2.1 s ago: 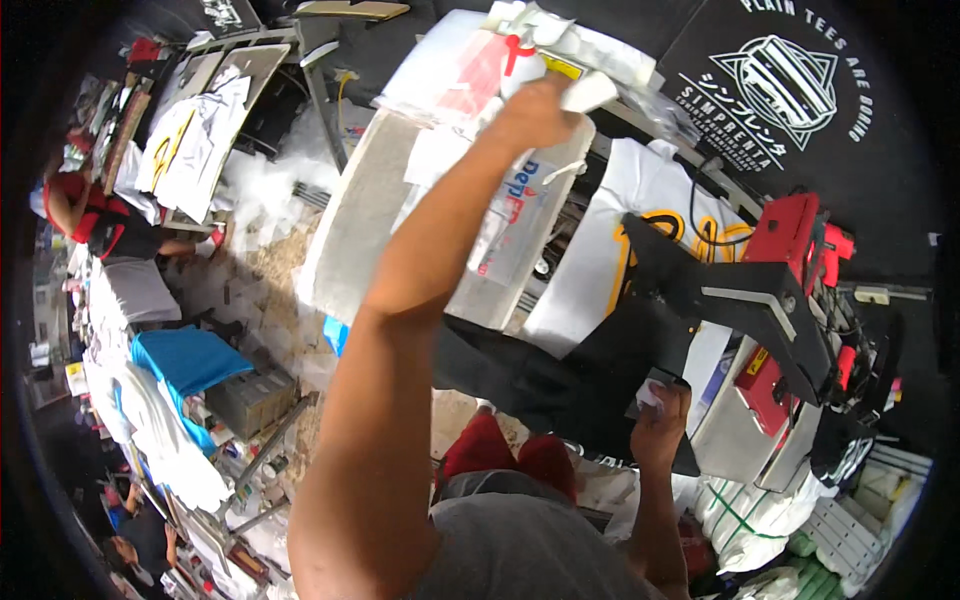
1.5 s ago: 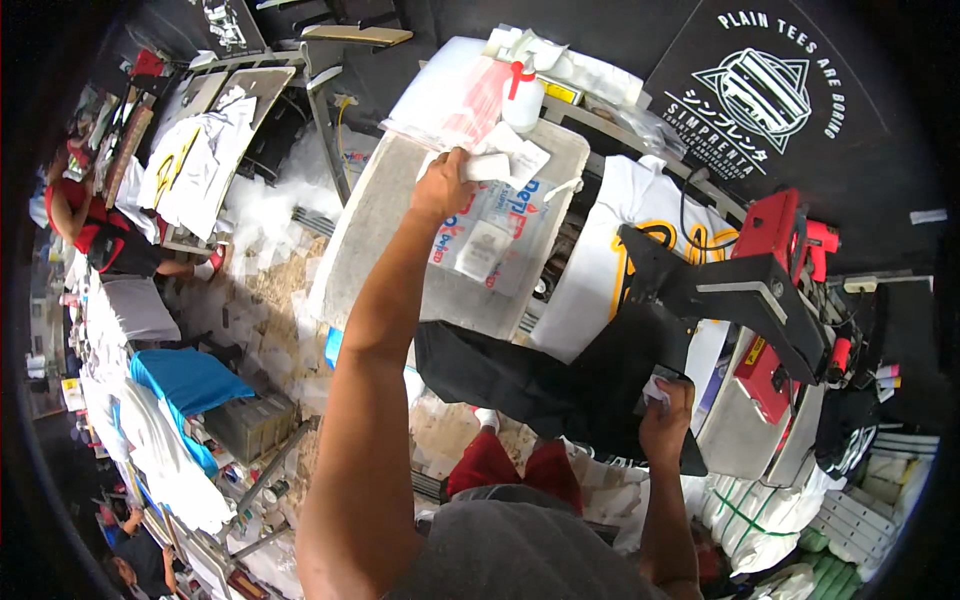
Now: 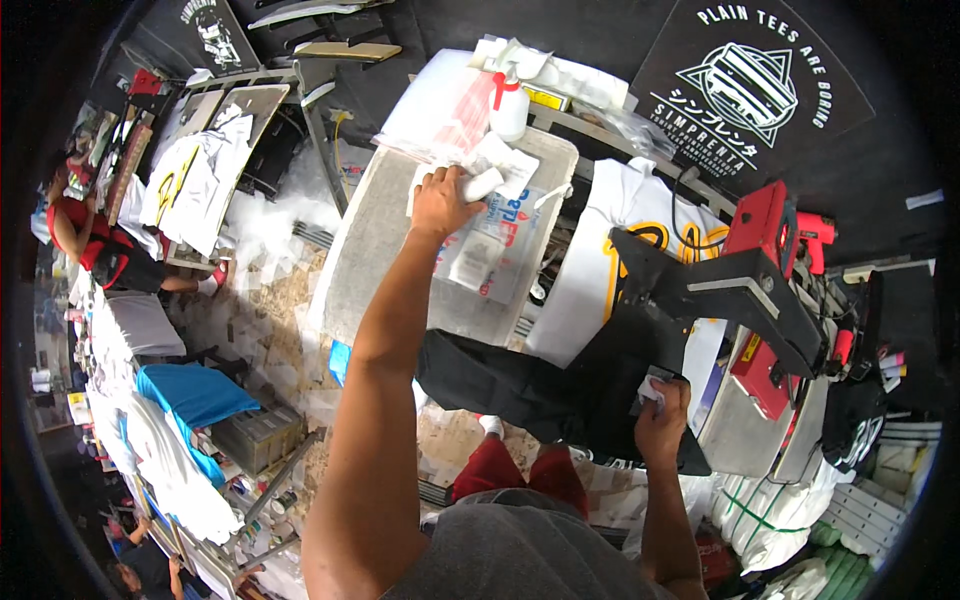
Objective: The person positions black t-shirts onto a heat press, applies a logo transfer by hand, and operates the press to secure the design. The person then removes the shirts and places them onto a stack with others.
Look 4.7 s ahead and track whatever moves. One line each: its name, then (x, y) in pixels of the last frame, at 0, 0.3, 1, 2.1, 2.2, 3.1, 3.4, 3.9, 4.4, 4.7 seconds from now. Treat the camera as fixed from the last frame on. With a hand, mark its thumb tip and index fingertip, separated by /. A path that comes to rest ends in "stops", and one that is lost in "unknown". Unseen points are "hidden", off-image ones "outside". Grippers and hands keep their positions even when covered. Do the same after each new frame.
stack of white label transfers: (480, 184) (483, 188) (472, 184) (475, 195) (474, 194) (458, 195) stops
left hand: (481, 206)/(462, 170) (480, 208)/(467, 174) (468, 201)/(457, 168) (458, 198)/(463, 166) (456, 195)/(463, 165) (442, 192)/(453, 158) (415, 189)/(418, 158) (401, 326)/(405, 308) (405, 399)/(406, 384) (434, 415)/(436, 401)

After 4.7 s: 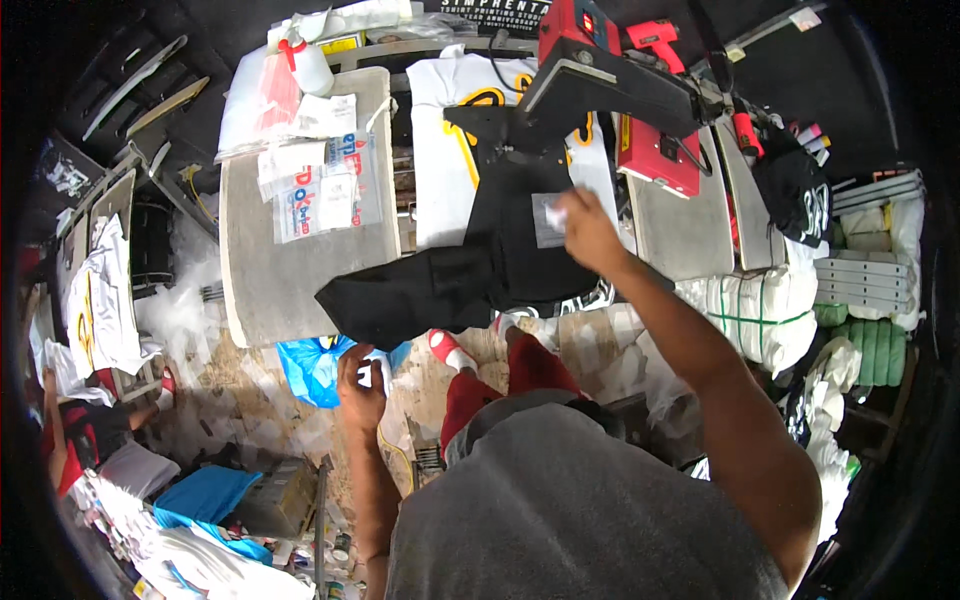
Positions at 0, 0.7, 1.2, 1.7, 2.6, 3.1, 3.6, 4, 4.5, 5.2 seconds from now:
small white cloth: (557, 216) (535, 224) (482, 358) (427, 401) (420, 414) (383, 441) (430, 451) (448, 447) (492, 435) (545, 466)
translucent transfer film: (546, 219) (546, 219) (547, 214) (543, 243) hidden hidden hidden hidden hidden hidden
red and black swing-arm heat press: (618, 90) (618, 90) (618, 90) (618, 90) (622, 127) (574, 173) (552, 227) (555, 267) (678, 407) (678, 407)
left hand: (376, 360)/(369, 345) (463, 333)/(460, 316) (485, 348)/(485, 343) (429, 389)/(428, 389) (420, 408)/(415, 408) (386, 428)/(389, 430) (433, 447)/(420, 459) (515, 447)/(508, 449) (495, 447)/(459, 432) (544, 478)/(476, 479)
right hand: (569, 225)/(554, 213) (549, 228)/(537, 214) (545, 247)/(534, 226) (561, 256)/(565, 251) (691, 49)/(684, 23) (568, 320)/(552, 274) (581, 307)/(529, 269) (576, 310)/(525, 272) (587, 401)/(521, 390) (537, 460)/(515, 476)

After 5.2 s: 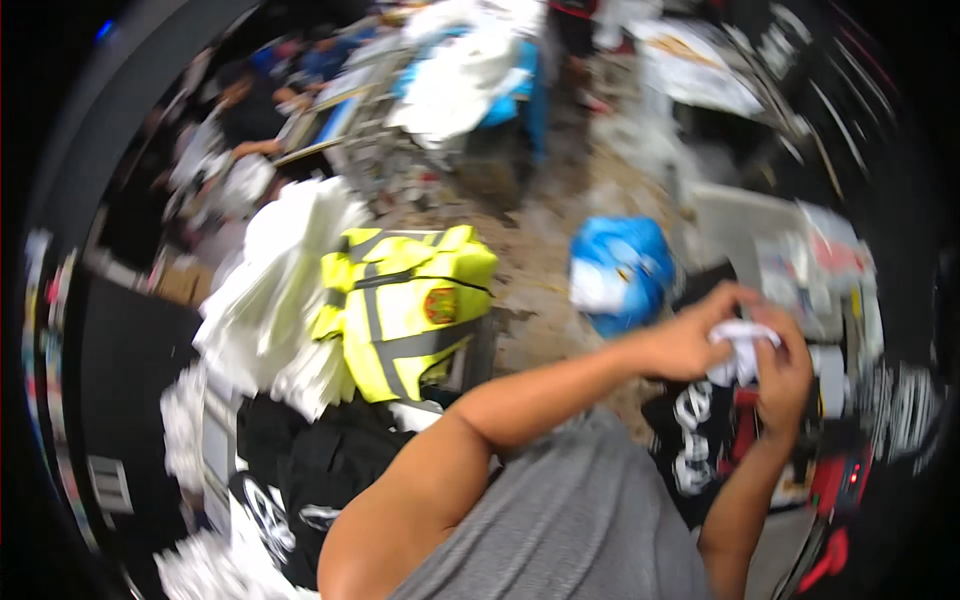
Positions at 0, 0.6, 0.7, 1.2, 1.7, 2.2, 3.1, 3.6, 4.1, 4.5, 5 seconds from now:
small white cloth: (741, 348) (745, 323) (745, 314) (731, 339) (756, 358) (784, 281) (678, 336) (757, 255) (770, 226) (719, 324) (687, 364)
left hand: (725, 348)/(755, 297) (725, 325)/(734, 321) (733, 325)/(742, 316) (715, 343)/(736, 330) (753, 328)/(761, 305) (764, 222)/(760, 212) (655, 296)/(666, 299) (677, 195)/(681, 173) (690, 135)/(709, 143) (697, 275)/(708, 284) (709, 333)/(710, 323)
right hand: (760, 338)/(759, 319) (770, 294)/(768, 272) (769, 305)/(770, 276) (783, 315)/(770, 306) (774, 316)/(776, 312) (845, 276)/(842, 273) (707, 310)/(696, 296) (798, 234)/(797, 192) (853, 239)/(846, 210) (775, 301)/(757, 284) (706, 380)/(693, 375)

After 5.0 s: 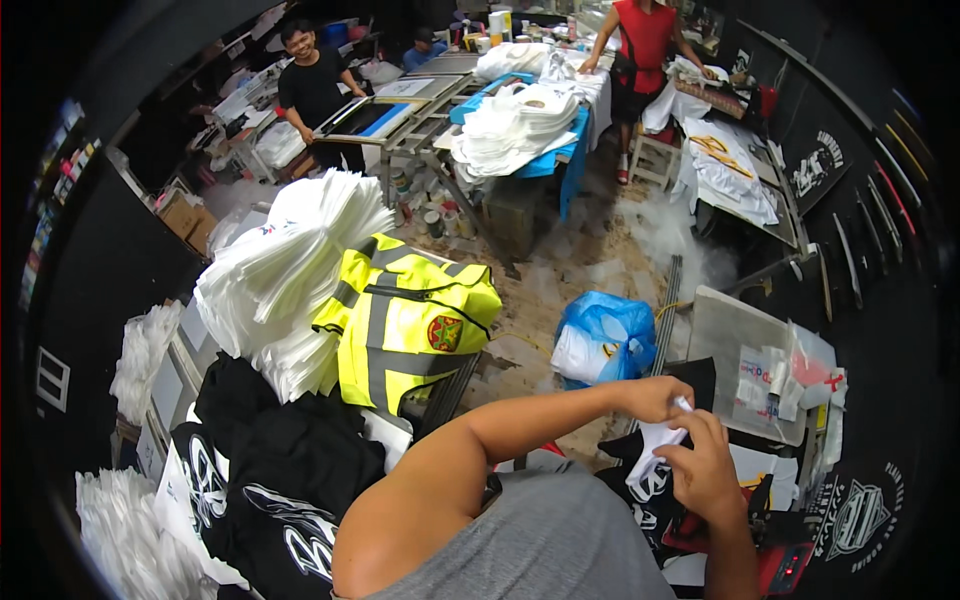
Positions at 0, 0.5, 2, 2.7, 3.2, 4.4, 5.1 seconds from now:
black printed t-shirt: (648, 487) (648, 487) (648, 487) (648, 487) (648, 487) (660, 500) (558, 501)
small white cloth: (660, 439) (708, 417) (618, 412) (600, 401) (594, 376) (728, 471) (594, 408)
red and black swing-arm heat press: (742, 547) (742, 547) (742, 547) (753, 526) (758, 527) (775, 569) (775, 569)
left hand: (683, 418)/(686, 410) (710, 403)/(715, 396) (625, 414)/(644, 402) (605, 397)/(612, 404) (594, 392)/(598, 383) (721, 477)/(725, 479) (580, 422)/(582, 421)
right hand: (676, 455)/(666, 449) (720, 417)/(725, 403) (643, 413)/(647, 403) (676, 498)/(715, 502) (843, 500)/(853, 519) (693, 547)/(712, 547) (489, 546)/(495, 549)

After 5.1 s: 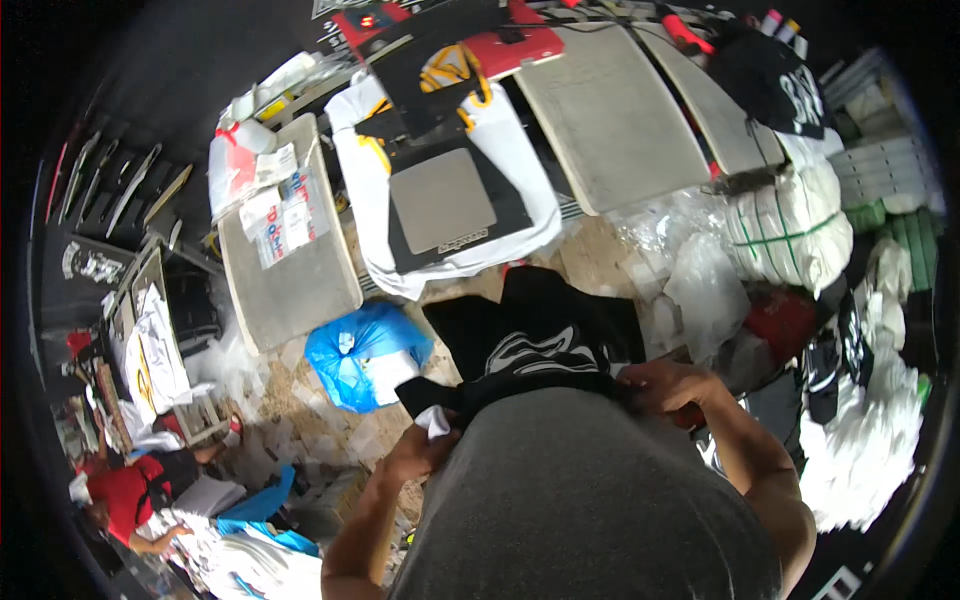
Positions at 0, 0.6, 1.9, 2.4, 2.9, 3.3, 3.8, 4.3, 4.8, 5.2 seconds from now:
black printed t-shirt: (533, 342) (639, 321) (658, 137) stops
small white cloth: (434, 421) (490, 335) (627, 211) (498, 202) (257, 217) hidden hidden hidden hidden hidden
left hand: (457, 427)/(453, 416) (502, 355)/(496, 336) (634, 214)/(618, 203) (499, 214)/(493, 200) (261, 221)/(255, 227) (272, 234)/(260, 243) (258, 150)/(246, 151) (697, 136)/(700, 136) (721, 258)/(725, 257) (684, 269)/(689, 267)
right hand: (628, 399)/(625, 381) (764, 338)/(767, 318) (681, 216)/(678, 209) (585, 205)/(579, 197) (693, 278)/(692, 278) (703, 325)/(701, 328) (681, 351)/(680, 359) (730, 424)/(726, 425) (733, 519)/(726, 533) (750, 499)/(745, 511)

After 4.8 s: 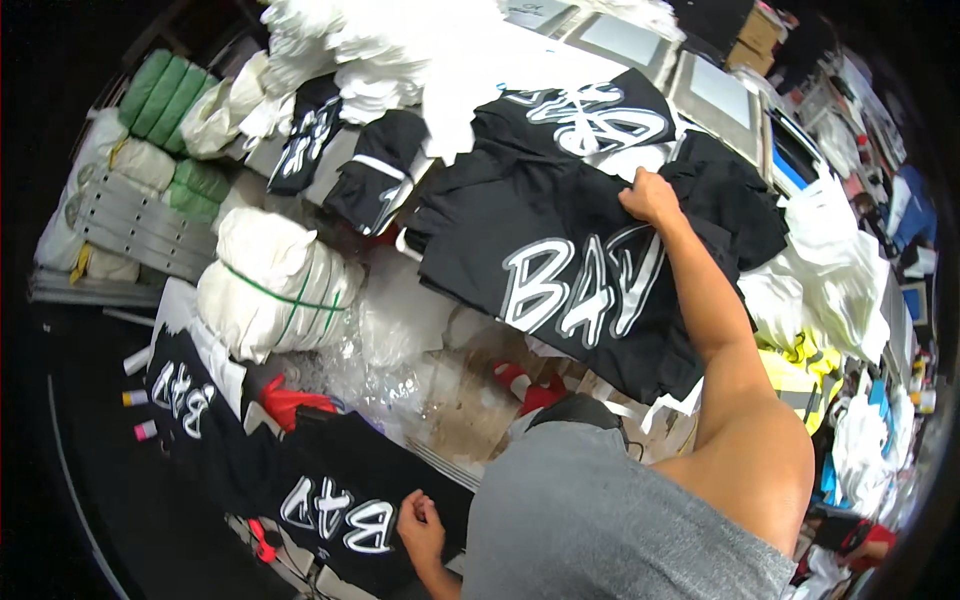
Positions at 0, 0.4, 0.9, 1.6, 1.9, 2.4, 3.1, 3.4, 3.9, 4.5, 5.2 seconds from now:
black printed t-shirt: (578, 277) (583, 286) (529, 445) (475, 569) (457, 573) (521, 579) (620, 578) (643, 565) (683, 547) (651, 562) outside
left hand: (428, 500)/(420, 490) (464, 510)/(456, 499) (512, 531)/(494, 524) outside (548, 579)/(536, 579) (620, 541)/(616, 540) (693, 578)/(689, 578) (696, 560)/(689, 563) (728, 557)/(725, 563) (706, 556)/(706, 559) outside
right hand: (625, 186)/(642, 174) (596, 201)/(609, 185) (557, 528)/(545, 520) (464, 512)/(444, 514) (393, 495)/(377, 502) (403, 517)/(388, 530) (509, 517)/(505, 517) (520, 532)/(514, 522) (608, 596)/(605, 594) (506, 556)/(506, 556) (475, 597)/outside

